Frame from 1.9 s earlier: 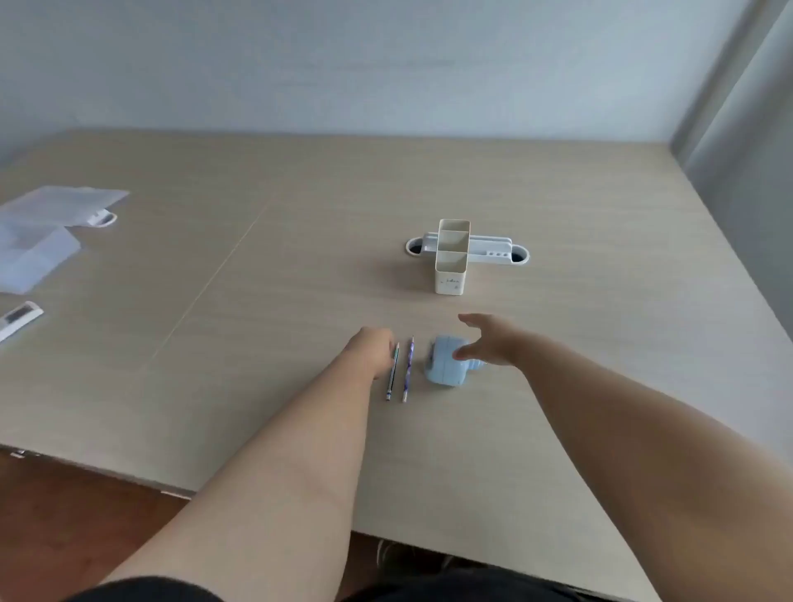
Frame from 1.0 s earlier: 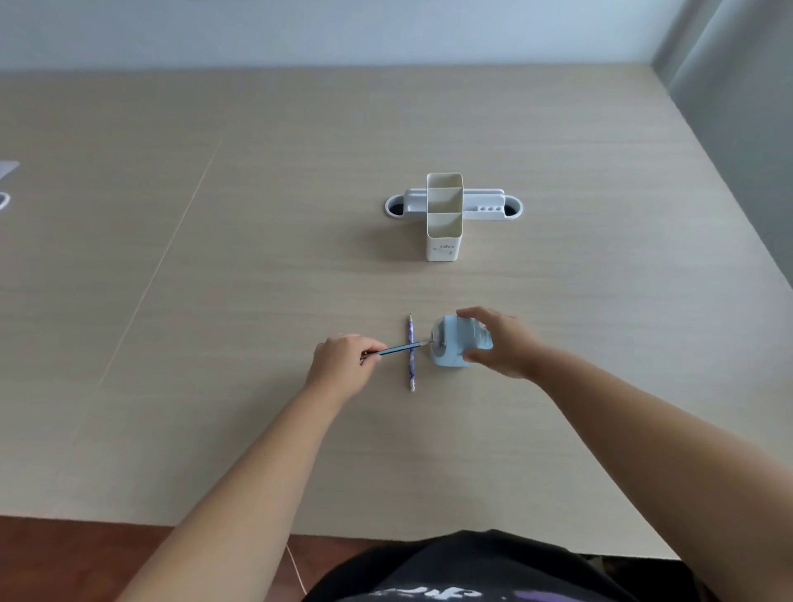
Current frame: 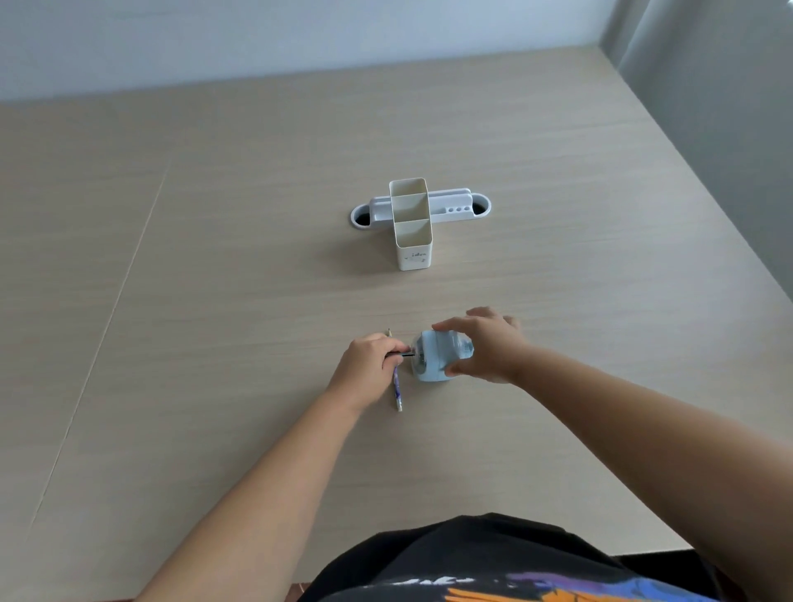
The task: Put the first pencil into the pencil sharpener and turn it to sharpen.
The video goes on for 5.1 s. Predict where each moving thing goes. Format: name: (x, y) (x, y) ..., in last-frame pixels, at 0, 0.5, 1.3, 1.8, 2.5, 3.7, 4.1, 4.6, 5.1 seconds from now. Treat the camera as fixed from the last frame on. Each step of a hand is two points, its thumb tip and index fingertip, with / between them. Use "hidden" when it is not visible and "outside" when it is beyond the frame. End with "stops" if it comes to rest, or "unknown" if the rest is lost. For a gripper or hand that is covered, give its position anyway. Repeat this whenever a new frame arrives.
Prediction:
blue and black striped pencil: (408, 354) (396, 339) (396, 339) (396, 339) (396, 339) (396, 339) (404, 344) (413, 350) (345, 351)
light blue hand-crank pencil sharpener: (437, 355) (441, 354) (449, 354) (451, 352) (454, 350) (453, 355) (451, 353) (440, 354) (440, 354)
left hand: (393, 359)/(406, 350) (400, 365)/(401, 332) (452, 376)/(439, 335) (451, 379)/(440, 336) (453, 381)/(446, 335) (454, 379)/(446, 335) (462, 393)/(457, 318) (406, 360)/(403, 362) (333, 361)/(332, 362)
right hand: (446, 369)/(435, 322) (445, 365)/(443, 307) (481, 320)/(481, 326) (486, 366)/(491, 386) (493, 330)/(493, 344) (491, 370)/(490, 364) (488, 377)/(504, 384) (428, 377)/(420, 335) (428, 373)/(423, 333)

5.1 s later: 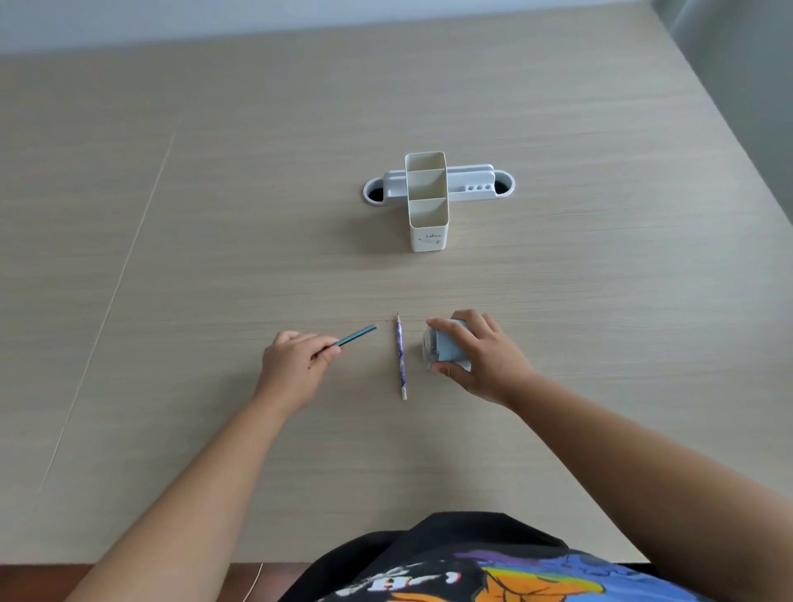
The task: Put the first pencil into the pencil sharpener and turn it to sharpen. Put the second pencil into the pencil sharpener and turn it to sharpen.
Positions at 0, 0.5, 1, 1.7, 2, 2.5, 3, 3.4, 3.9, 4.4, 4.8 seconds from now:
blue and black striped pencil: (347, 340) (363, 356) stops
purple patterned pencil: (401, 356) (401, 356) (399, 358) (370, 362) (370, 360) (388, 344) (404, 345) (410, 345) (393, 343) stops
light blue hand-crank pencil sharpener: (449, 344) (447, 346) (448, 347) (448, 346) (447, 348) (447, 349) (448, 345) (450, 344) (463, 345) stops
left hand: (337, 345)/(336, 345) (367, 373)/(361, 383) (409, 374)/(393, 382) (343, 370)/(349, 367) (341, 362)/(350, 360) (363, 348)/(370, 344) (379, 348)/(390, 345) (386, 348)/(397, 339) (478, 384)/(463, 310) (463, 376)/(458, 324) (463, 375)/(460, 325)
right hand: (435, 364)/(432, 321) (434, 365)/(430, 323) (433, 365)/(431, 322) (434, 366)/(432, 319) (433, 367)/(432, 321) (433, 367)/(432, 321) (433, 368)/(446, 320) (432, 367)/(446, 311) (509, 366)/(500, 363) (500, 322)/(501, 331) (503, 316)/(508, 324)

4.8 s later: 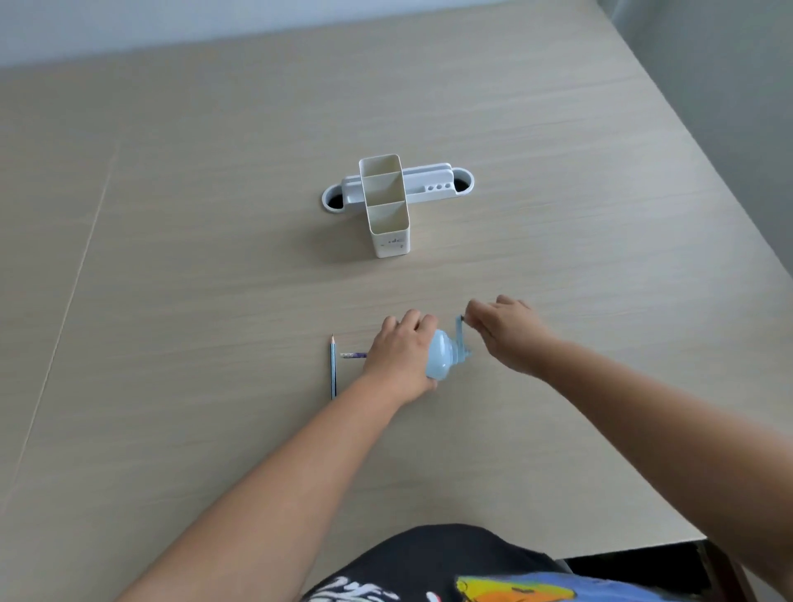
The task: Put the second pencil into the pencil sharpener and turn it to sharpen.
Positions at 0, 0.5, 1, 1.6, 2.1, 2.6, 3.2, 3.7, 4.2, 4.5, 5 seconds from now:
purple patterned pencil: (358, 355) (358, 355) (358, 355) (358, 355) (358, 355) (358, 355) (377, 359) (302, 360) (332, 366) stops
light blue hand-crank pencil sharpener: (436, 354) (437, 354) (438, 353) (438, 354) (438, 352) (431, 356) (421, 357) stops
left hand: (437, 381)/(429, 330) (438, 379)/(429, 329) (440, 378)/(427, 329) (438, 379)/(428, 331) (439, 377)/(428, 332) (391, 351)/(383, 322) (365, 355)/(367, 357) (297, 382)/(298, 378) (337, 382)/(333, 387) (346, 386)/(344, 379) (345, 373)/(336, 368)
right hand: (471, 317)/(477, 325) (468, 316)/(481, 323) (470, 325)/(472, 329) (477, 379)/(488, 384) (473, 370)/(481, 371) (471, 365)/(486, 345) (410, 380)/(397, 339) (409, 380)/(397, 340) (408, 380)/(397, 338) (407, 379)/(397, 337) (411, 387)/(396, 327)

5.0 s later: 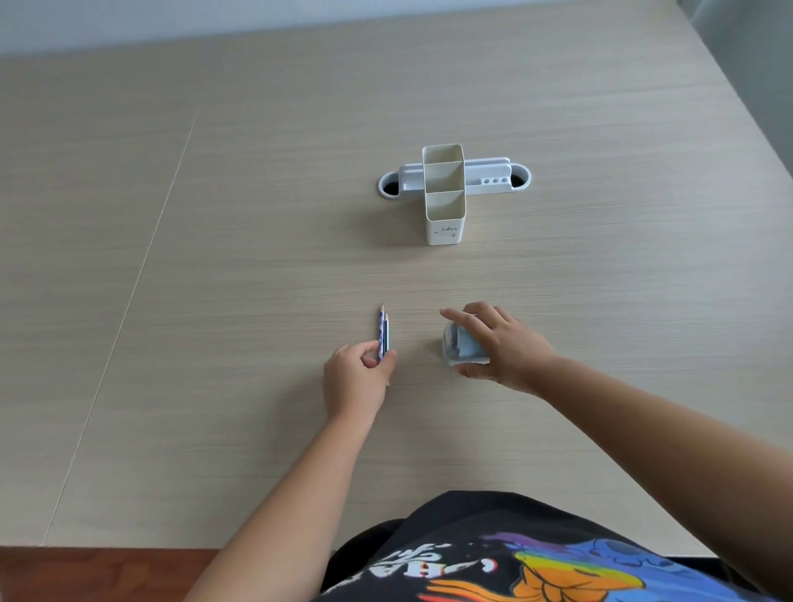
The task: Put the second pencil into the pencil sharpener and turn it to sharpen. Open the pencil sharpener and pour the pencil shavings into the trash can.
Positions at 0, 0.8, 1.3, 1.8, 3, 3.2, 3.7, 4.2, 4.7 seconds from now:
translucent blue shavings drawer: hidden (492, 361) (513, 349) (692, 437) outside outside outside outside outside
left hand: (393, 350)/(384, 345) (479, 360)/(487, 312) (480, 359)/(486, 312) (606, 413)/(624, 393) (700, 537)/(724, 484) stops
right hand: (456, 370)/(446, 310) (486, 374)/(491, 344) (523, 374)/(524, 331) (686, 474)/(715, 441) outside outside outside outside outside

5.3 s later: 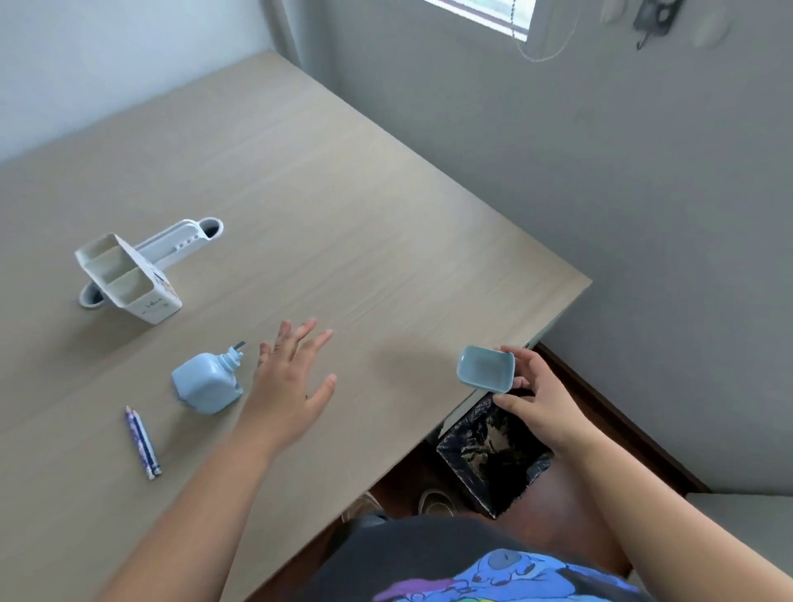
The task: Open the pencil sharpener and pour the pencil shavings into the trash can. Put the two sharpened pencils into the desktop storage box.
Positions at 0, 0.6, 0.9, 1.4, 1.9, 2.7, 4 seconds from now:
blue and black striped pencil: (146, 442) (146, 442) (146, 442) (146, 442) (146, 442) (156, 445) (133, 286)
purple patterned pencil: (139, 444) (139, 444) (139, 444) (139, 444) (139, 444) (107, 479) (120, 300)
translucent blue shavings drawer: (486, 369) (274, 361) (250, 363) hidden hidden hidden hidden
left hand: (334, 375)/(330, 330) (197, 393)/(181, 354) (197, 397)/(187, 359) (197, 396)/(185, 357) (117, 422)/(118, 413) (97, 488)/(88, 484) (115, 299)/(115, 301)
right hand: (494, 400)/(499, 352) (287, 371)/(281, 334) (265, 371)/(252, 339) (247, 379)/(235, 332) (258, 371)/(239, 360) (137, 422)/(127, 429) (112, 284)/(122, 285)

